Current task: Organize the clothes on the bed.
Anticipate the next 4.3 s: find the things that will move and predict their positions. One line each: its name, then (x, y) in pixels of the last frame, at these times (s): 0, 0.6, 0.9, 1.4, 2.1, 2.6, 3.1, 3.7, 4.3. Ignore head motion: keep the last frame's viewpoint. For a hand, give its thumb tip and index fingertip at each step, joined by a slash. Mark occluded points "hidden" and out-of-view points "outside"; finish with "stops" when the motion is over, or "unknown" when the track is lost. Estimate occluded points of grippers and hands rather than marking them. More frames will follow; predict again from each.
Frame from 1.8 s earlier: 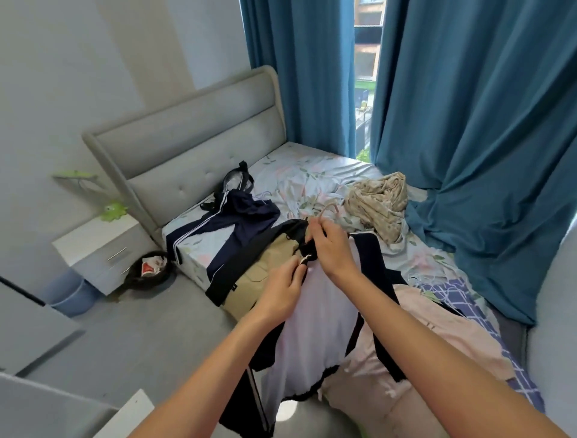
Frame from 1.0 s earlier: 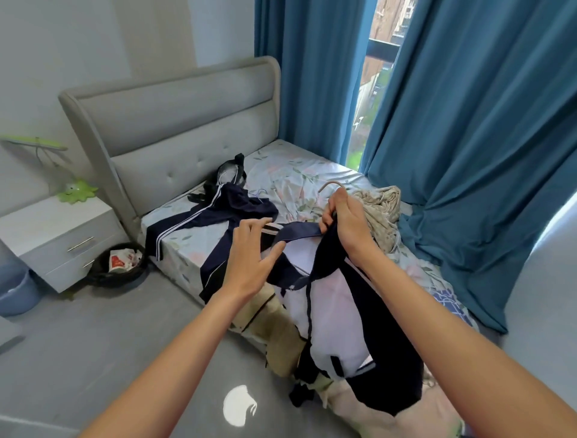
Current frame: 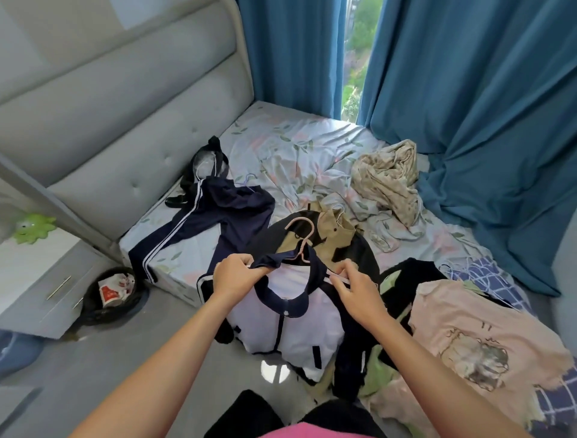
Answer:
white and navy track jacket on hanger: (288, 321) (296, 298) (296, 285) (307, 266) stops
pink cartoon T-shirt on hanger: (478, 352) (478, 352) (478, 352) (478, 352) (478, 352) (472, 356) (461, 360) (487, 362) (343, 358)
left hand: (277, 264)/(242, 272) (294, 223)/(283, 225) (299, 204)/(286, 207) (311, 213)/(312, 204) (398, 256)/(395, 248) (470, 296)/(457, 285) (451, 293)/(445, 286) (464, 292)/(445, 295) (315, 279)/(288, 288)
right hand: (332, 276)/(337, 279) (343, 242)/(350, 250) (340, 222)/(347, 230) (346, 230)/(355, 222) (445, 285)/(449, 281) (535, 329)/(537, 320) (526, 325)/(535, 324) (550, 328)/(558, 342) (404, 313)/(419, 331)

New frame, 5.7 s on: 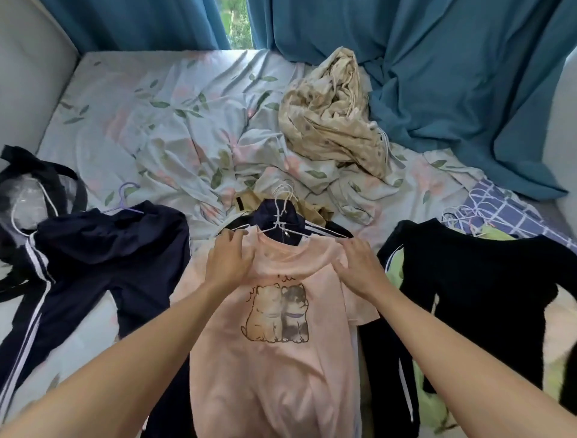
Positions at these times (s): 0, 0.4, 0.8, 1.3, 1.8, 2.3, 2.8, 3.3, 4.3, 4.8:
pink cartoon T-shirt on hanger: (275, 330) outside stops
black long-sleeve top on hanger: (487, 303) (487, 303) (487, 303) (482, 312) (542, 328) outside outside outside (281, 366) (278, 329)
left hand: (252, 249)/(246, 235) (355, 269)/(346, 252) (449, 255)/(437, 235) (444, 235)/(424, 229) (515, 249)/(489, 259) outside unknown
right hand: (336, 261)/(337, 241) (426, 281)/(429, 261) (525, 281)/(530, 258) (540, 249)/(551, 239) outside outside unknown

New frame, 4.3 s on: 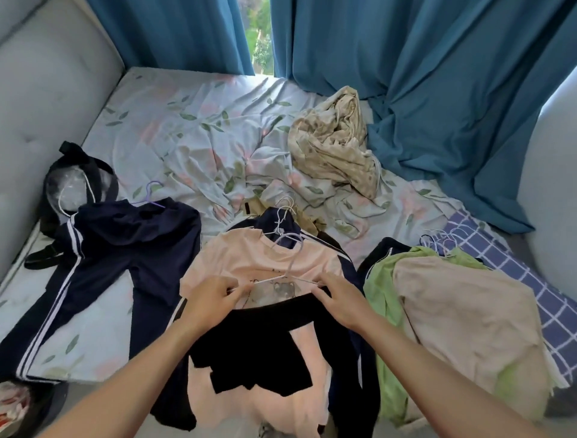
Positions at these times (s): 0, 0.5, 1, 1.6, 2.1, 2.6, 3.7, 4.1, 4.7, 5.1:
black long-sleeve top on hanger: (266, 343) (268, 319) (243, 295) stops
beige ribbed top on hanger: (469, 325) (469, 325) (469, 325) (455, 327) (475, 333) (548, 408) outside outside (287, 366) (273, 313)
left hand: (252, 282)/(225, 301) (265, 256)/(263, 246) (355, 266)/(350, 259) (435, 263)/(420, 255) (448, 266)/(437, 271) (522, 324)/(487, 328) outside/(273, 371) (251, 403)/outside (245, 317)/(222, 346) (250, 249)/(236, 262)
right hand: (314, 287)/(315, 291) (320, 263)/(322, 257) (407, 273)/(405, 267) (484, 271)/(487, 266) (499, 266)/(501, 271) outside outside (404, 404)/(367, 404) (337, 312)/(348, 325) (312, 259)/(315, 264)

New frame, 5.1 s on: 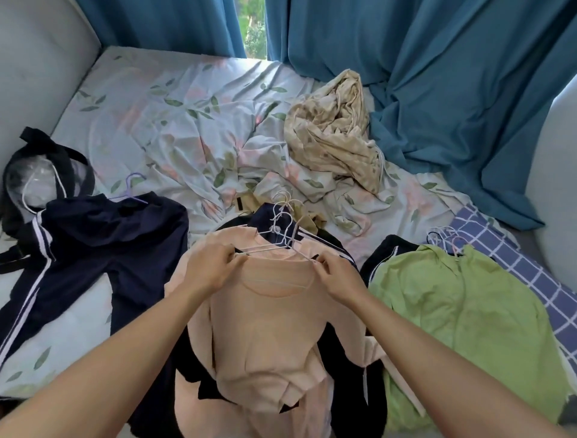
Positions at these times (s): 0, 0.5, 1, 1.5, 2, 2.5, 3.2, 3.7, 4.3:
beige ribbed top on hanger: (270, 325) (282, 302) stops
green zip jacket on hanger: (469, 325) (469, 325) (469, 325) (466, 333) (535, 394) outside outside outside (275, 352)
left hand: (244, 252)/(228, 267) (318, 275)/(313, 262) (427, 267)/(414, 251) (435, 270)/(418, 262) (503, 314)/(479, 328) outside unknown
right hand: (315, 263)/(317, 269) (384, 287)/(383, 275) (493, 285)/(498, 270) (516, 278)/(527, 287) outside unknown

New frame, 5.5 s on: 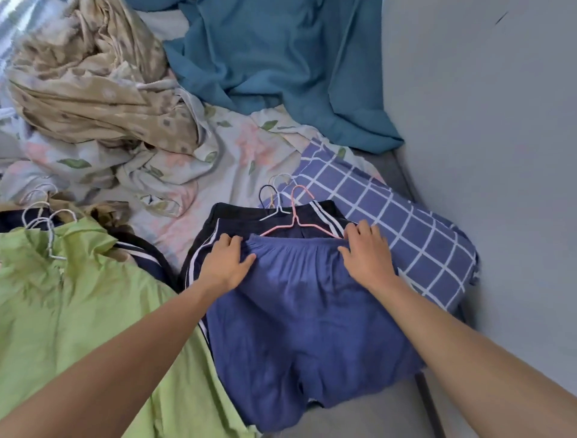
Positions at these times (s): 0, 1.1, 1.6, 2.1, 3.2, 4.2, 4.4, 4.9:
blue trousers on pink hanger: (302, 321) hidden hidden hidden outside outside stops

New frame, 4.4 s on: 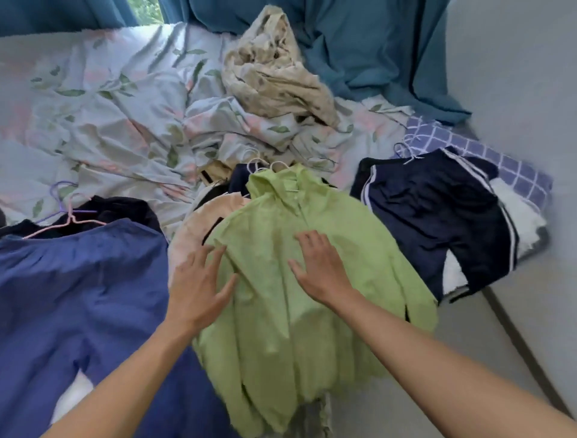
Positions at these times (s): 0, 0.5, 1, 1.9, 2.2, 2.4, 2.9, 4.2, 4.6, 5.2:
navy striped shorts on white hanger: (437, 217) (437, 217) (437, 217) (429, 223) (451, 229) (479, 220) outside hidden hidden hidden
left hand: (236, 275)/(224, 250) (372, 253)/(352, 229) (415, 190)/(394, 177) (399, 187)/(381, 177) (428, 183)/(427, 186) (477, 174)/(479, 178) outside unknown
right hand: (290, 258)/(296, 237) (430, 242)/(433, 222) (466, 180)/(468, 165) (469, 160)/(474, 158) (506, 170)/(514, 167) (557, 166)/(557, 160) outside unknown

